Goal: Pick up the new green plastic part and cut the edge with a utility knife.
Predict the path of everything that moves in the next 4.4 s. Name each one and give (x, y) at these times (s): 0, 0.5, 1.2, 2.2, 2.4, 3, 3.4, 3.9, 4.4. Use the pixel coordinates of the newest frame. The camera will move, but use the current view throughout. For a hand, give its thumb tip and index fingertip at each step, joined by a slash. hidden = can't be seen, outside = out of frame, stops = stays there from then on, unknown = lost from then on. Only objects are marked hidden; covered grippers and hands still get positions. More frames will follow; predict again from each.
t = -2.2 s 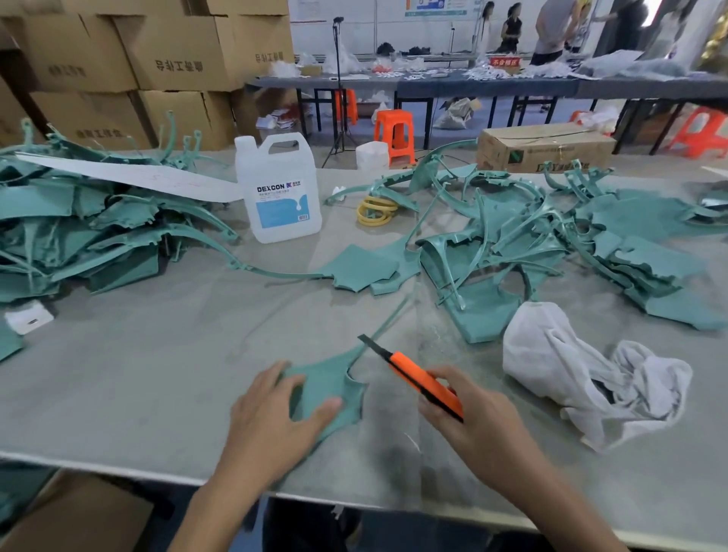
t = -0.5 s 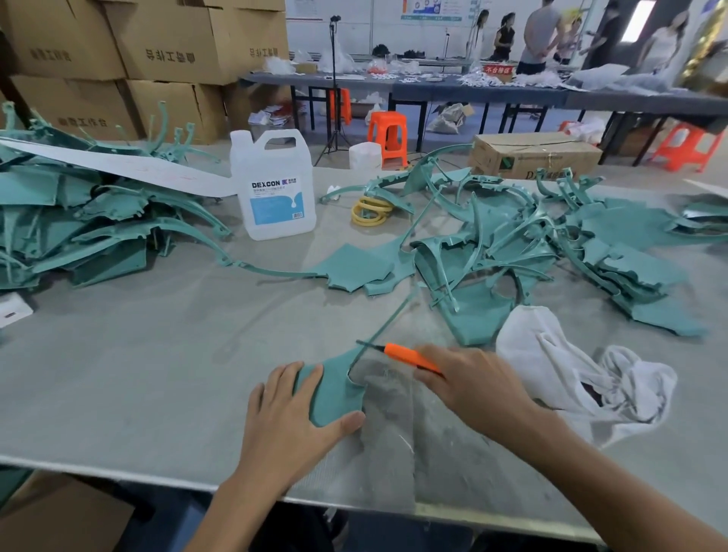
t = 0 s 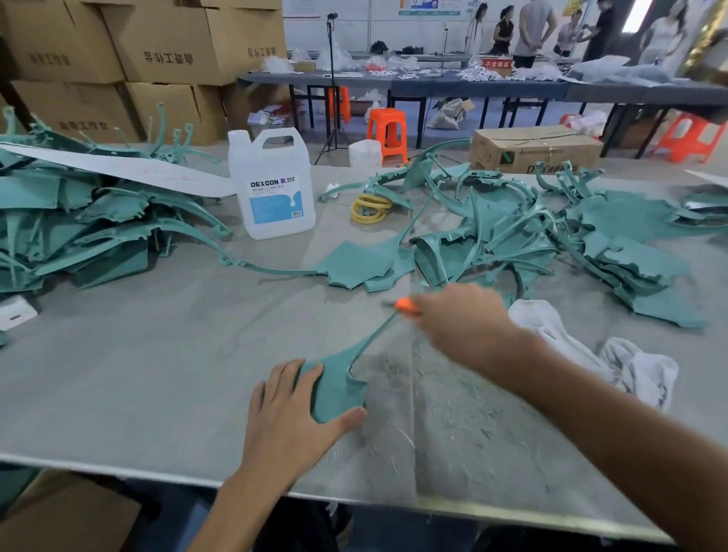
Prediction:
green plastic part with a long thin arm: (332, 390) (345, 383) (289, 383) (288, 392) (287, 393) (304, 406) (303, 404) (298, 400) (312, 410)
orange utility knife: (412, 306) (478, 341) (454, 331) (438, 329) (436, 328) (446, 324) (438, 327) (431, 330) (457, 325)
left hand: (360, 408)/(320, 360) (371, 361)/(342, 341) (409, 310)/(394, 325) (402, 305)/(390, 323) (403, 305)/(390, 323) (402, 305)/(401, 323) (386, 313)/(379, 334) (386, 309)/(380, 332) (393, 303)/(404, 304)
right hand: (423, 308)/(421, 312) (478, 361)/(477, 361) (450, 340)/(461, 308) (442, 341)/(453, 308) (440, 341)/(452, 307) (450, 337)/(462, 306) (438, 341)/(446, 312) (434, 341)/(438, 317) (454, 335)/(464, 312)

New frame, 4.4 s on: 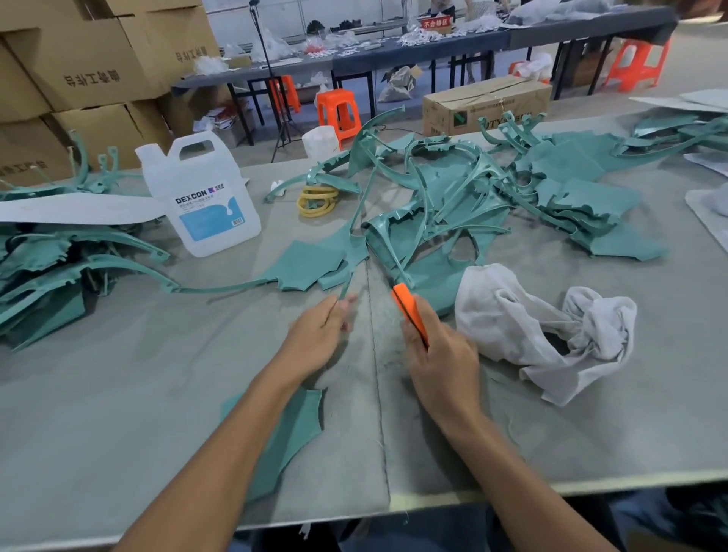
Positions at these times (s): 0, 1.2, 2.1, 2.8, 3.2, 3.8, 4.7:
green plastic part with a long thin arm: (276, 430) (324, 370) stops
orange utility knife: (409, 310) (410, 316) (388, 332) (381, 355) (385, 344) (382, 329) (393, 335)
left hand: (343, 299)/(357, 297) (355, 390)/(310, 356) (354, 389)/(311, 353) (356, 390)/(311, 355) (354, 390)/(311, 355) (354, 389)/(311, 356) (357, 396)/(311, 365)
right hand: (408, 321)/(415, 294) (411, 332)/(417, 309) (392, 343)/(386, 324) (383, 361)/(384, 354) (385, 352)/(398, 342) (395, 340)/(394, 324) (391, 338)/(404, 341)

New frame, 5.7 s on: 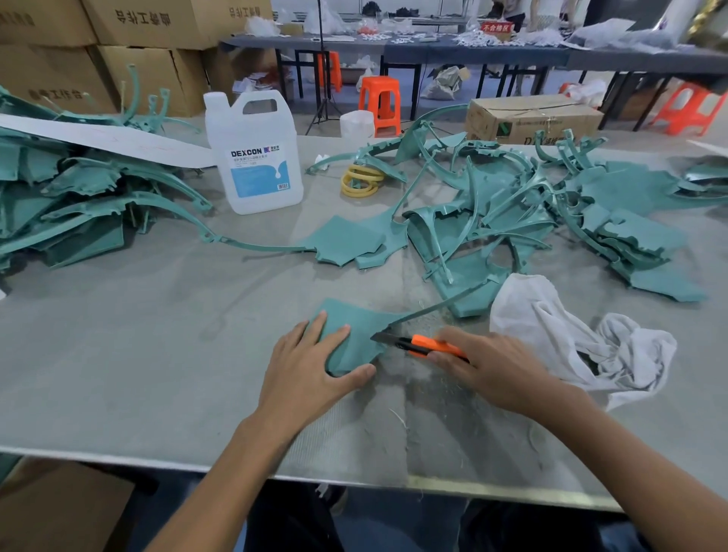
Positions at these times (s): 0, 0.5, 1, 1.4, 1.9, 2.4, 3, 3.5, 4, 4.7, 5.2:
green plastic part with a long thin arm: (353, 336) (351, 335) (351, 335) (356, 338) (355, 337) (355, 335) (356, 335) (355, 335) (354, 328) (369, 314) (363, 319)
orange utility knife: (430, 346) (428, 336) (429, 341) (427, 367) (435, 355) (436, 352) (428, 372) (432, 362) (461, 335) (433, 337) (430, 325)
left hand: (371, 365)/(345, 322) (372, 365)/(345, 322) (375, 361)/(343, 321) (370, 365)/(347, 322) (368, 361)/(346, 321) (368, 361)/(346, 321) (369, 361)/(344, 322) (371, 362)/(344, 319) (344, 349)/(327, 328) (367, 317)/(370, 304) (362, 322)/(364, 316)
right hand: (431, 353)/(443, 351) (431, 343)/(438, 340) (431, 349)/(441, 347) (430, 376)/(440, 367) (437, 363)/(446, 360) (436, 359)/(449, 357) (433, 386)/(441, 370) (437, 373)/(450, 368) (464, 347)/(462, 350) (435, 359)/(425, 343) (438, 337)/(433, 330)

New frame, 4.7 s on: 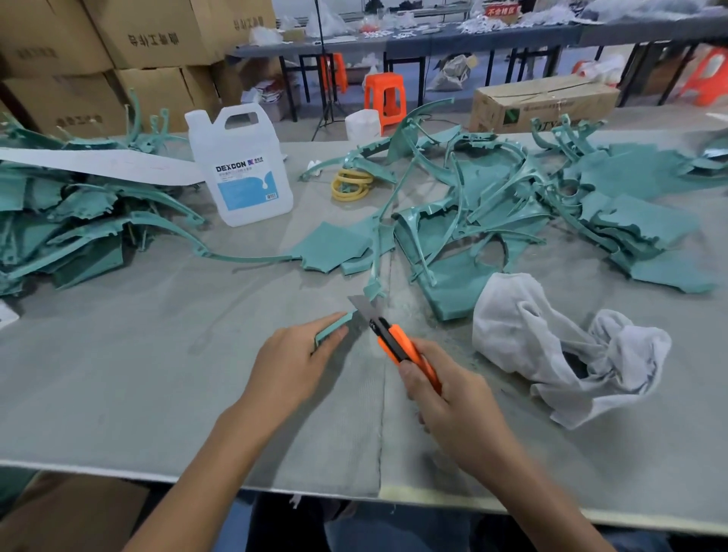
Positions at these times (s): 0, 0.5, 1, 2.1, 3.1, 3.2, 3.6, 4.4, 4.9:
green plastic part with a long thin arm: (344, 322) (335, 327) (335, 327) (325, 326) (347, 325) (356, 337) (419, 351) (323, 310) (323, 329)
orange utility knife: (402, 345) (400, 331) (412, 316) (366, 339) (382, 317) (380, 323) (450, 349) (431, 390) (359, 400)
left hand: (340, 325)/(345, 312) (333, 332)/(338, 324) (331, 332)/(338, 326) (324, 336)/(302, 373) (332, 344)/(346, 339) (336, 355)/(360, 316) (275, 312)/(257, 272) (309, 305)/(299, 288) (319, 308)/(301, 305)
right hand: (403, 367)/(393, 351) (406, 344)/(403, 337) (416, 333)/(412, 331) (369, 364)/(360, 332) (372, 315)/(384, 305) (363, 318)/(386, 299) (435, 358)/(419, 336) (421, 376)/(412, 377) (355, 380)/(346, 364)

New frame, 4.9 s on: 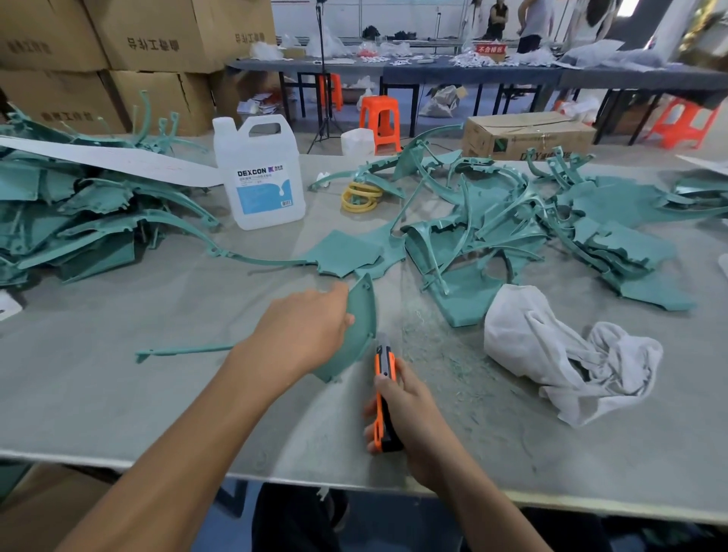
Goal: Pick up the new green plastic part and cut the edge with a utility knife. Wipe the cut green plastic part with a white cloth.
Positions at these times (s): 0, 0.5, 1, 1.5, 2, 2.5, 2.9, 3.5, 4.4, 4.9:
green plastic part with a long thin arm: (353, 328) (356, 328) (354, 329) (352, 343) (355, 335) (360, 332) (362, 331) (359, 329) (360, 267) (381, 332)
orange utility knife: (384, 396) (379, 370) (382, 389) (376, 344) (386, 377) (399, 381) (411, 330) (455, 406) stops
white cloth: (570, 354) (570, 354) (570, 354) (570, 354) (570, 354) (570, 354) (570, 354) (587, 354) (502, 269) (407, 267)
left hand: (349, 308)/(333, 304) (338, 321)/(333, 306) (331, 326)/(330, 307) (352, 327)/(338, 314) (342, 329)/(338, 318) (345, 327)/(339, 316) (350, 332)/(343, 325) (339, 335)/(333, 338) (337, 286)/(371, 277) (345, 328)/(405, 363)
right hand: (378, 378)/(371, 363) (372, 346)/(364, 327) (378, 365)/(373, 364) (372, 324)/(378, 285) (378, 346)/(362, 339) (392, 354)/(381, 352) (403, 311)/(400, 304) (540, 362)/(544, 350) (499, 269)/(512, 283) (412, 271)/(406, 231)

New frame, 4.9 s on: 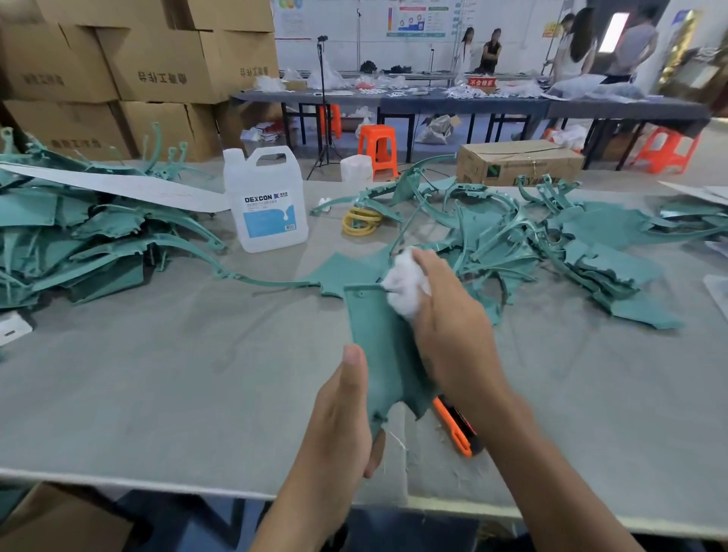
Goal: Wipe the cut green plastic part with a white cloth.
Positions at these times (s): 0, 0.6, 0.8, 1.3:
green plastic part with a long thin arm: (384, 347) (385, 325) (405, 302) (354, 342)
white cloth: (407, 287) (467, 321) (497, 307) (377, 411)
left hand: (352, 342)/(406, 377) (360, 324)/(378, 346) (344, 314)/(342, 284) (304, 294)/(392, 323)
right hand: (412, 291)/(405, 254) (462, 274)/(428, 288) (472, 279)/(453, 271) (370, 457)/(343, 422)

